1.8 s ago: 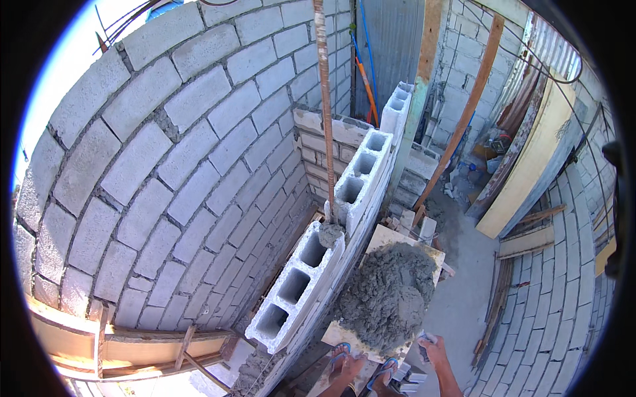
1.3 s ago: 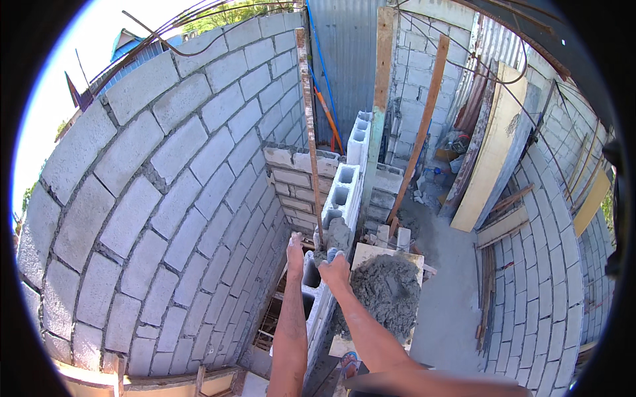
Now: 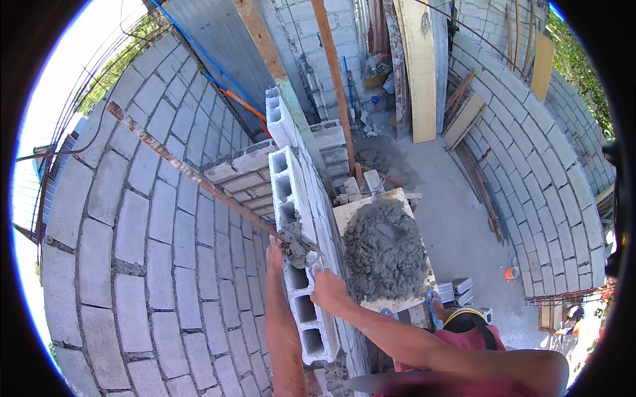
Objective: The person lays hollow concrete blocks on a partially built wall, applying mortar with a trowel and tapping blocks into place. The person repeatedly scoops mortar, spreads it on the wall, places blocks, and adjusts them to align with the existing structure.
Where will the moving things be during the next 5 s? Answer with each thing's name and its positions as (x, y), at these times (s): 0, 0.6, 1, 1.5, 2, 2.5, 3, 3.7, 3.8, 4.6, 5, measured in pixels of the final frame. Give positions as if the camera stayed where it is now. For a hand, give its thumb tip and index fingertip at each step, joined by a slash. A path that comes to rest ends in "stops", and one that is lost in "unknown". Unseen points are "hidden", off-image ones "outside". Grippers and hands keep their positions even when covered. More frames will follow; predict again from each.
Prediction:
pointed masonry trowel: (307, 252) (309, 239) (307, 232) (306, 229) (312, 231) (330, 256) (320, 246) (310, 241) (312, 237) (320, 259) (306, 250)
small rectangular hand float: (275, 241) (279, 241) (274, 242) (273, 243) (276, 243) (283, 252) (290, 244) (272, 240) (276, 243) (273, 251) (278, 264)
left hand: (272, 236)/(283, 238) (274, 234)/(283, 238) (270, 235)/(279, 236) (272, 237)/(278, 238) (279, 244)/(281, 239) (293, 252)/(284, 248) (297, 244)/(293, 240) (280, 242)/(279, 235) (282, 245)/(280, 239) (279, 252)/(275, 246) (291, 272)/(281, 257)
right hand: (315, 290)/(318, 276) (332, 258)/(326, 244) (331, 247)/(330, 236) (330, 244)/(326, 233) (338, 249)/(332, 239) (343, 276)/(344, 263) (328, 267)/(328, 249) (333, 267)/(329, 252) (333, 267)/(328, 252) (348, 261)/(342, 252) (335, 243)/(331, 240)

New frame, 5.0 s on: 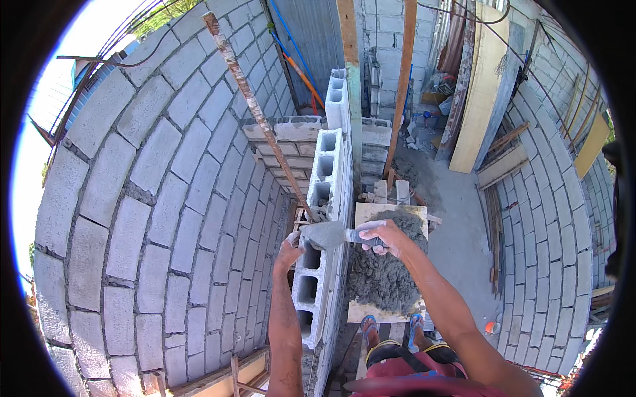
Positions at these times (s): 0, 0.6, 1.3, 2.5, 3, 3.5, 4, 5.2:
pointed masonry trowel: (333, 234) (343, 252) (349, 242) (331, 237) (334, 228) (333, 233) (340, 261) (318, 212)
small rectangular hand float: (294, 238) (310, 236) (300, 231) (297, 227) (360, 318) (387, 372) (379, 370) hidden
left hand: (305, 250)/(299, 232) (315, 249)/(306, 232) (300, 237)/(296, 228) (281, 224)/(288, 223) (343, 335)/(339, 330) (381, 385)/(377, 390) (360, 379)/(361, 387) (294, 334)/(282, 332)
right hand: (363, 237)/(359, 233) (379, 275)/(370, 264) (375, 269)/(369, 256) (366, 232)/(364, 227) (365, 227)/(362, 223) (366, 229)/(362, 225) (387, 273)/(378, 268) (321, 253)/(315, 243)

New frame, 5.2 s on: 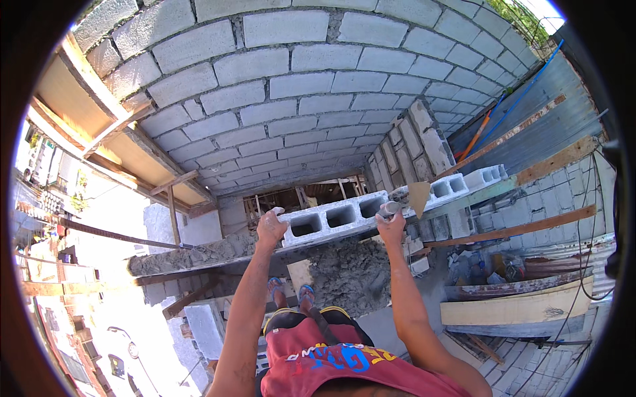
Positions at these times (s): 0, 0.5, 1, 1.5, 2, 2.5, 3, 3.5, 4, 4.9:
pointed masonry trowel: (413, 199) (372, 267) (459, 294) hidden hidden hidden hidden hidden hidden hidden
three-core hollow concrete block: (205, 330) (205, 330) (205, 330) (205, 330) (205, 330) (206, 330) (199, 328) (209, 338) (187, 345) hidden
left hand: (286, 223)/(281, 209) (238, 372)/(238, 373) (239, 380)/(239, 382) (226, 369)/(219, 374) (218, 380)/(227, 382) (215, 355)/(220, 356) (199, 363)/(199, 355) (200, 353)/(204, 351) (207, 350)/(208, 351) unknown
right hand: (377, 216)/(385, 208) (368, 295)/(371, 294) (448, 289)/(461, 297) (351, 315)/(359, 312) (310, 298)/(310, 292) (202, 309)/(202, 299) (209, 298)/(210, 299) (225, 322)/(228, 313) (222, 324)/(227, 316) unknown

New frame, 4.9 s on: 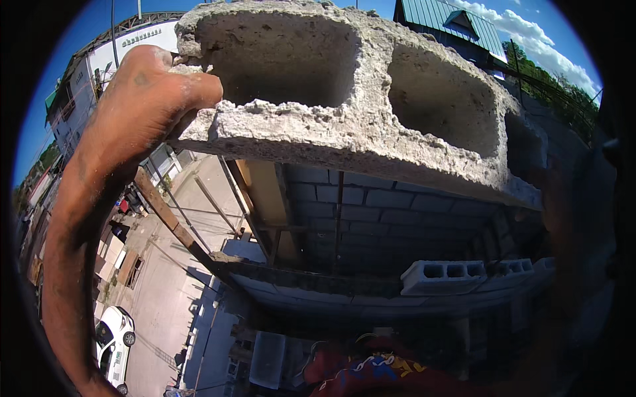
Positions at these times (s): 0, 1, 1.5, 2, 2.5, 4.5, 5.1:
three-core hollow concrete block: (363, 104) (352, 136) (358, 151) (390, 43) (395, 152) (361, 269) (362, 269)
left hand: (201, 106)/(183, 110) (253, 112)/(238, 115) (254, 132)/(240, 135) outside (315, 131)/(301, 134) (322, 267)/(308, 269) (321, 269)/(311, 269)
right hand: (520, 184)/(511, 170) (441, 143)/(439, 148) (444, 145)/(443, 154) (503, 91)/(499, 101) (473, 146)/(473, 147) (399, 276)/(406, 276) (401, 276)/(408, 272)

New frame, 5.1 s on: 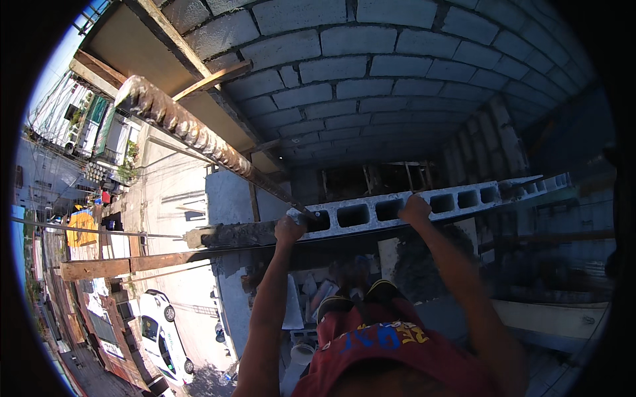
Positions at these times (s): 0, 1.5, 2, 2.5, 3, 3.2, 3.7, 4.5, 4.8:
left hand: (303, 223)/(291, 225) (298, 225)/(290, 222) (300, 222)/(290, 223) (304, 222)/(294, 221) (302, 226)/(293, 226) (303, 224)/(293, 226) (300, 210)/(296, 204) (306, 222)/(290, 217) (298, 234)/(295, 226)
right hand: (401, 213)/(409, 206) (399, 213)/(408, 208) (398, 212)/(407, 206) (398, 215)/(412, 203) (398, 214)/(417, 198) (396, 214)/(415, 197) (408, 178)/(419, 166) (398, 199)/(410, 186) (399, 211)/(405, 193)

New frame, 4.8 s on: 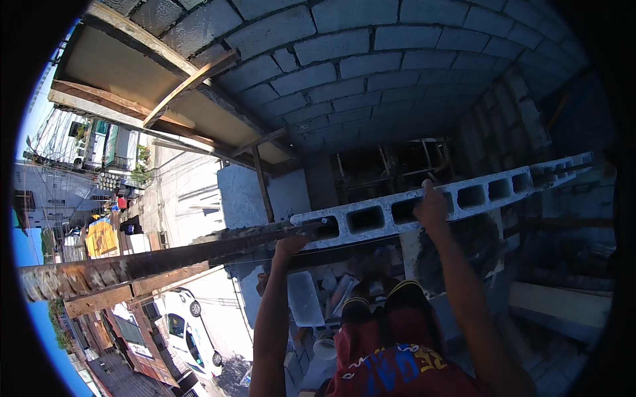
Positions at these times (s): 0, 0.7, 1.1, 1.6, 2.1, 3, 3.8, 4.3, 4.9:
rusty steel rebar: (174, 258) (267, 256) (268, 280) (273, 289) (269, 284) (236, 262) (247, 234) (248, 239) (258, 239)
left hand: (308, 236)/(304, 227) (87, 354)/(86, 230) outside/(143, 340) (226, 393)/(182, 390) (210, 383)/(174, 382) (205, 364)/(201, 333) (147, 352)/(159, 314) (196, 311)/(181, 314) (149, 349)/(162, 328)

